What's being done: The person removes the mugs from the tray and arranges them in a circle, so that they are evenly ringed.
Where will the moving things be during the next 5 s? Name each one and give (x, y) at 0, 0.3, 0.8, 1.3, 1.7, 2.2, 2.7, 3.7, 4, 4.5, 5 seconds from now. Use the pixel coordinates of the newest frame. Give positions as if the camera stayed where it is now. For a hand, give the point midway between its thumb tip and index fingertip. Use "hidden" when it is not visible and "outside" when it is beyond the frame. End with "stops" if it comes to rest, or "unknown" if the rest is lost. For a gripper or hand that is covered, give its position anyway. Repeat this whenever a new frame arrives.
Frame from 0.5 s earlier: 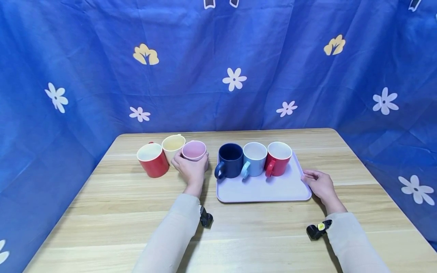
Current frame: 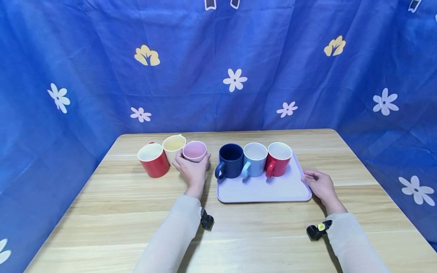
dark blue mug: (231, 160) (231, 160) (231, 160) (231, 160) (231, 160) (231, 160) (231, 160) (224, 166) (215, 173) (195, 181) (176, 183)
left hand: (184, 152) (183, 152) (191, 153) (206, 162) (207, 165) (211, 171) (210, 171) (195, 175) (184, 180) (161, 187) (142, 188)

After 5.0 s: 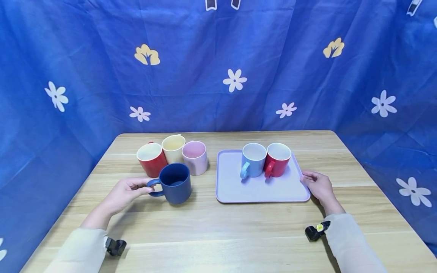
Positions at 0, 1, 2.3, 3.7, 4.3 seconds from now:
dark blue mug: (175, 183) (150, 181) (147, 180) (148, 185) (148, 185)
left hand: (141, 187) (116, 187) (113, 188) (107, 156) (143, 140)

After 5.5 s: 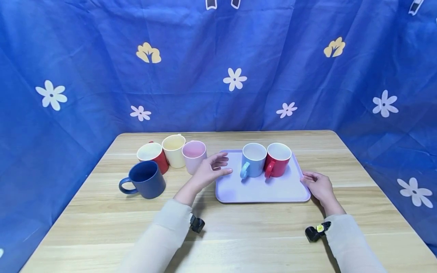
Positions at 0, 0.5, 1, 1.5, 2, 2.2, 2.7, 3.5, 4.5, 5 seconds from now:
light blue mug: (254, 159) (254, 159) (254, 159) (254, 159) (248, 160) (245, 159) (234, 162) (207, 176) (178, 188) (170, 191)
left hand: (218, 162) (229, 169) (237, 171) (236, 172) (228, 171) (224, 171) (209, 173) (177, 189) (146, 200) (137, 203)

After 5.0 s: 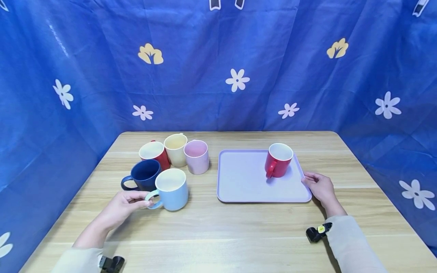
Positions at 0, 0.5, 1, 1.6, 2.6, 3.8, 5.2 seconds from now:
left hand: (139, 201) (136, 203) (133, 203) (134, 203) (120, 167) (187, 135) (256, 171)

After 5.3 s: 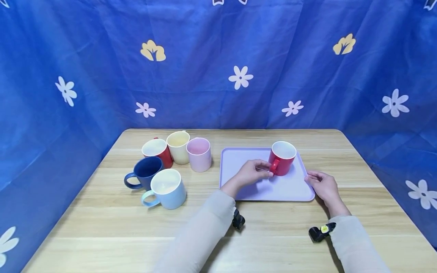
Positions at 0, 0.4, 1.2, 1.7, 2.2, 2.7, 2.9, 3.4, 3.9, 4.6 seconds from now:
red mug with white inside: (283, 158) (283, 158) (283, 159) (276, 156) (264, 155) (249, 159) (242, 161) (224, 166) (208, 172) (198, 174)
left hand: (261, 171) (267, 172) (266, 172) (259, 169) (246, 169) (230, 175) (223, 177) (206, 183) (193, 189) (187, 192)

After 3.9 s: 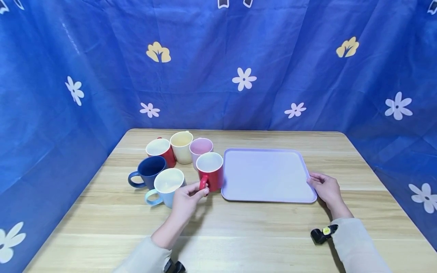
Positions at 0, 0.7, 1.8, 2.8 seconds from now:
red mug with white inside: (210, 171) (201, 174) (196, 174) (196, 175)
left hand: (196, 188) (190, 191) (187, 191) (182, 182)

